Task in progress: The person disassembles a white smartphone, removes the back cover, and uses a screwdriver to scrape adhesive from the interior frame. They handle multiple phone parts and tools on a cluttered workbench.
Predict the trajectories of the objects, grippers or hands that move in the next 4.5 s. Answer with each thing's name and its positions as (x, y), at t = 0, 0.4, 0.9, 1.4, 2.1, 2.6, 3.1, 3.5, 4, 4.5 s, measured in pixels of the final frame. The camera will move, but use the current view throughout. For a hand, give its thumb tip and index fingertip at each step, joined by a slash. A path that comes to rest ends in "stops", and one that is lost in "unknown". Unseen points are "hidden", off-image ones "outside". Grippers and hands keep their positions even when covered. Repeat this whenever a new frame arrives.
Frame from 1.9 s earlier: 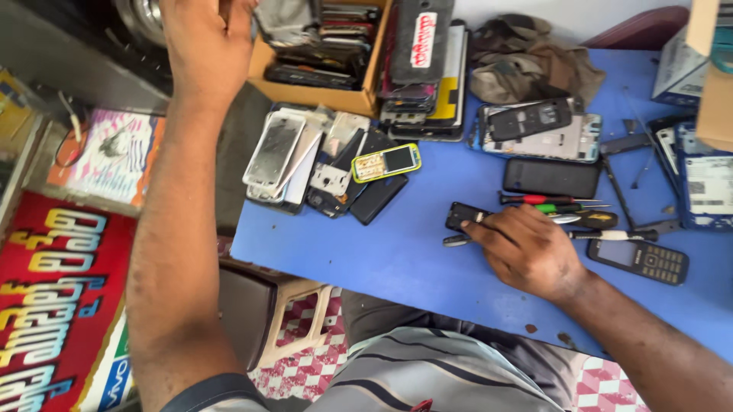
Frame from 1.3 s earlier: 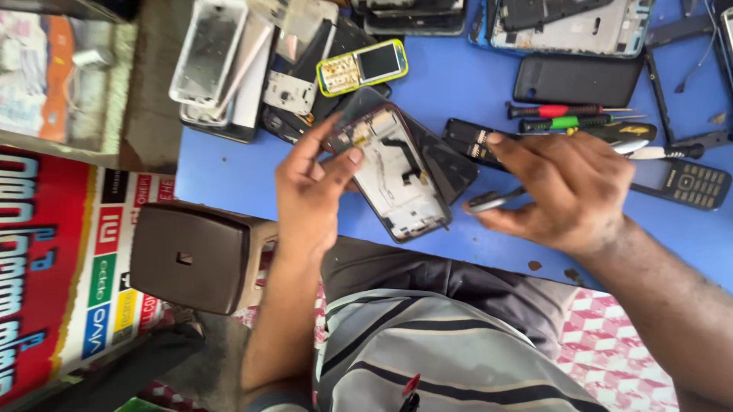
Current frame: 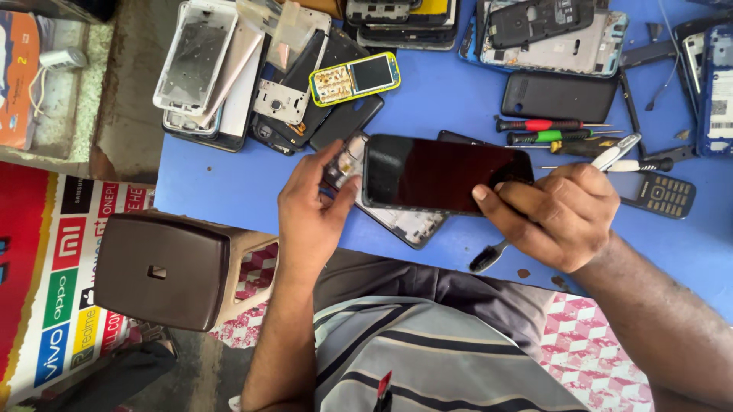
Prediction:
phone display assembly with black screen and silver back: (449, 175) (443, 177) (430, 188) (435, 209) (587, 122) (591, 109) (580, 116) (593, 117) (591, 120) (587, 126)
gray phone back cover: hidden hidden hidden hidden (408, 206) (407, 200) (416, 202) (413, 211) (308, 156) (287, 133)
thin black phone bezel: (387, 200) (407, 214) (411, 208) stops
white and gold phone chassis: (392, 208) (412, 217) (410, 203) stops
gray and white toothbrush: (555, 203) (545, 204) (515, 213) (506, 214) (645, 175) (659, 146) (660, 148) (661, 141) (515, 205) (513, 210)
left hand: (356, 182)/(339, 145) (366, 187)/(353, 146) (429, 225)/(353, 143) (441, 258)/(384, 165) (405, 250)/(349, 138) (396, 248)/(339, 138) (414, 242)/(353, 151) (395, 250)/(350, 178) (300, 211)/(222, 167) (308, 168)/(220, 156)
right hand: (491, 191)/(483, 193) (481, 194)/(479, 193) (449, 220)/(457, 196) (446, 254)/(450, 182) (636, 193)/(548, 124) (682, 152)/(559, 106) (676, 153)/(557, 106) (676, 154)/(566, 101) (670, 152)/(573, 98) (674, 149)/(561, 107)

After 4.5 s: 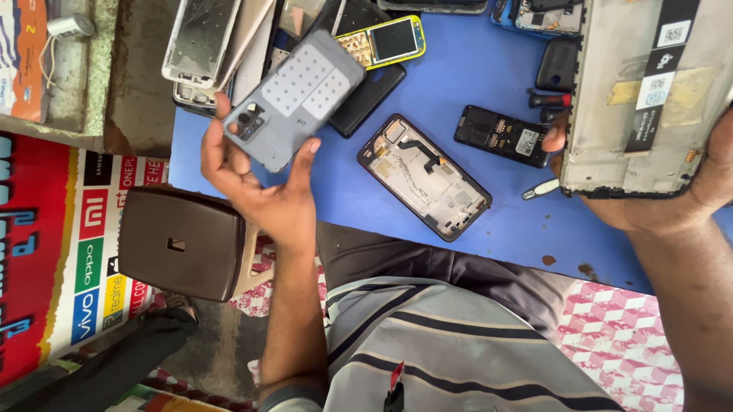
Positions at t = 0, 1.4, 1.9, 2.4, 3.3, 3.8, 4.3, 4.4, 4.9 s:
phone display assembly with black screen and silver back: (647, 89) (622, 105) (635, 99) (655, 81) (636, 64) (635, 68) (605, 65) (588, 70) (508, 236)
gray phone back cover: (294, 101) (323, 145) stops
thin black phone bezel: (424, 177) (411, 164) (301, 126) (323, 68) (296, 43) stops
white and gold phone chassis: (424, 177) (424, 177) (424, 177) (424, 177) (445, 174) (407, 179) (323, 58) (323, 63) (333, 77)
gray and white toothbrush: (547, 188) (723, 103) outside (559, 191) (550, 175) (541, 189) (542, 197) (542, 199) (564, 200)
left hand: (318, 140)/(222, 127) (434, 222)/(417, 205) (359, 169)/(333, 163) (377, 119)/(346, 78) (427, 236)/(435, 175) (388, 225)/(380, 157) (329, 112)/(274, 49) (335, 113)/(277, 58) (447, 253)/(427, 157)
right hand: outside/(615, 67) (730, 128)/(594, 59) outside/(598, 40) outside/(625, 52) (702, 122)/(593, 85) outside/(605, 65) (716, 109)/(568, 54) (703, 108)/(557, 58) (538, 221)/(513, 224)

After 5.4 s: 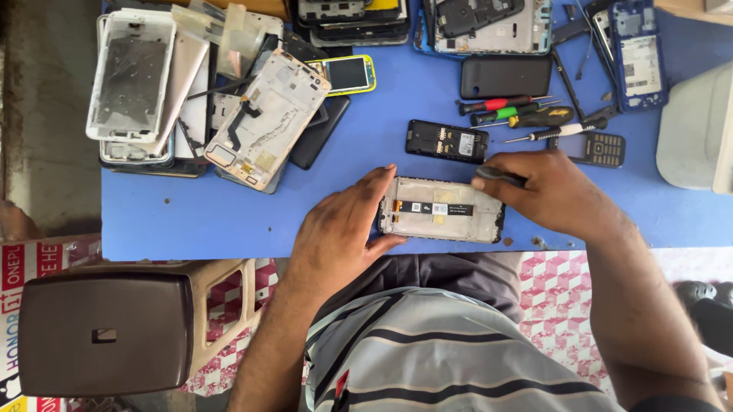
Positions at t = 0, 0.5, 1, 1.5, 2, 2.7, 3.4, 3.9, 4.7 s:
phone display assembly with black screen and silver back: (442, 209) (445, 201) (455, 205) (452, 204) (447, 203) (450, 201) (451, 196) stops
gray and white toothbrush: (502, 175) (670, 244) (664, 264) (561, 236) (499, 179) (646, 252) (579, 170) (571, 165) (586, 169)
red and black screwdriver: (499, 103) (499, 103) (499, 103) (499, 103) (499, 103) (499, 103) (499, 103) (499, 103) (501, 80)
left hand: (401, 242)/(387, 167) (422, 234)/(408, 182) (426, 220)/(416, 199) (381, 197)/(380, 173) (379, 207)/(392, 186) (412, 235)/(404, 189) (413, 221)/(406, 184) (410, 221)/(403, 185) (404, 220)/(405, 189)
right hand: (478, 185)/(486, 179) outside/(673, 205) outside/(656, 228) (544, 222)/(534, 204) (498, 184)/(487, 153) (676, 242)/(666, 191) (590, 181)/(594, 154) (579, 176)/(585, 164) (518, 87)/(510, 74)

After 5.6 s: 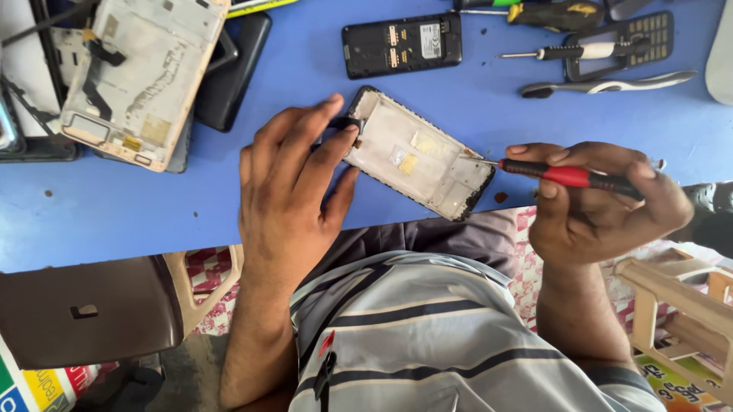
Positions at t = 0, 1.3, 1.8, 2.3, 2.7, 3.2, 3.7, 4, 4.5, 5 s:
phone display assembly with black screen and silver back: (418, 153) (404, 171) (394, 179) (392, 184) (395, 184) (396, 181) stops
red and black screwdriver: (567, 175) (523, 203) (506, 230) (510, 224) (514, 223) (539, 209) (528, 212) (523, 214) (522, 214) (536, 204)
left hand: (360, 173)/(351, 133) (387, 157)/(370, 109) (367, 148)/(372, 126) (369, 147)/(374, 127) (372, 145)/(378, 124) stops
right hand: (548, 176)/(637, 165) (509, 201)/(581, 208) (496, 223)/(517, 217) (502, 218)/(527, 212) (499, 214)/(547, 218) (520, 207)/(578, 187) (513, 206)/(566, 191) (509, 207)/(558, 197) (506, 203)/(549, 196) (512, 202)/(549, 178)

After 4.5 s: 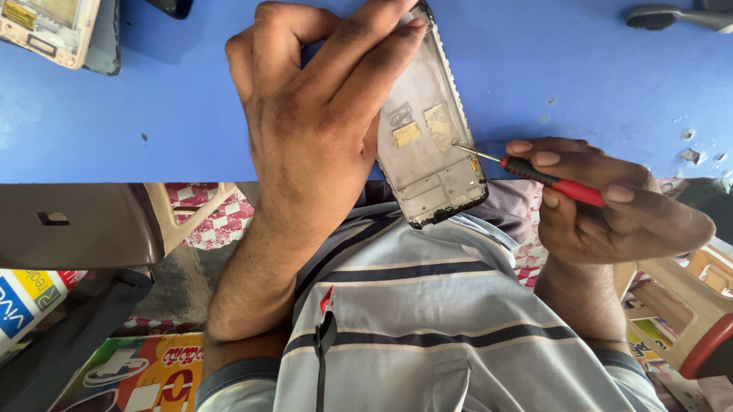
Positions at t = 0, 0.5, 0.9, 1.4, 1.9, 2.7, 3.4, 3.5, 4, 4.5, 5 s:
red and black screwdriver: (573, 190) (593, 180) (585, 181) (584, 171) (580, 168) (576, 176) (613, 173) (598, 176) (584, 188) (561, 206) (531, 219)
right hand: (552, 173)/(617, 171) (561, 173)/(624, 148) (557, 174)/(625, 153) (559, 171)/(598, 146) (562, 166)/(606, 146) (563, 173)/(597, 156) (583, 174)/(605, 154) (577, 177)/(590, 154) (565, 178)/(636, 172) (535, 197)/(586, 214) (518, 201)/(556, 234)

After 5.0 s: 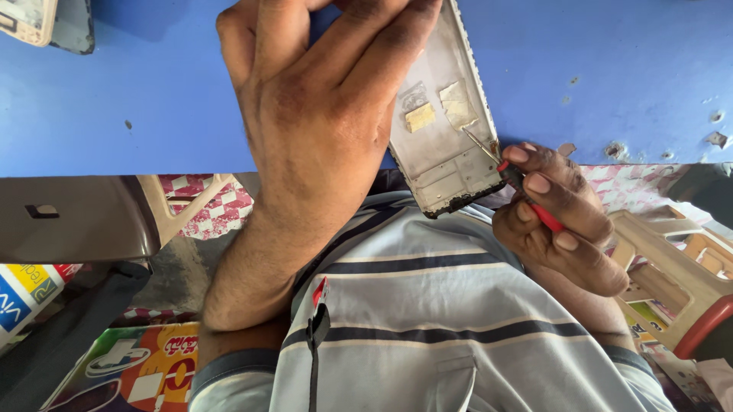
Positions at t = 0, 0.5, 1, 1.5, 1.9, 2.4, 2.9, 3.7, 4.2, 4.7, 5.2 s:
red and black screwdriver: (541, 212) (544, 207) (541, 208) (541, 203) (587, 196) (573, 208) (542, 233) (528, 227) (524, 221) (521, 215) (532, 211)
left hand: (399, 47)/(425, 5) (403, 48)/(424, 4) (405, 48)/(425, 5) (407, 48)/(427, 9) (414, 46)/(431, 7) (417, 47)/(437, 7) (405, 58)/(424, 20) (395, 50)/(428, 6) (390, 53)/(419, 14) (389, 47)/(420, 14) (383, 41)/(419, 2)
right hand: (526, 193)/(567, 227) (541, 192)/(577, 222) (530, 189)/(567, 225) (527, 182)/(565, 218) (571, 184)/(556, 157) (564, 198)/(549, 175) (527, 227)/(541, 213) (525, 192)/(547, 210) (519, 205)/(552, 202) (511, 192)/(531, 177) (522, 193)/(561, 209)

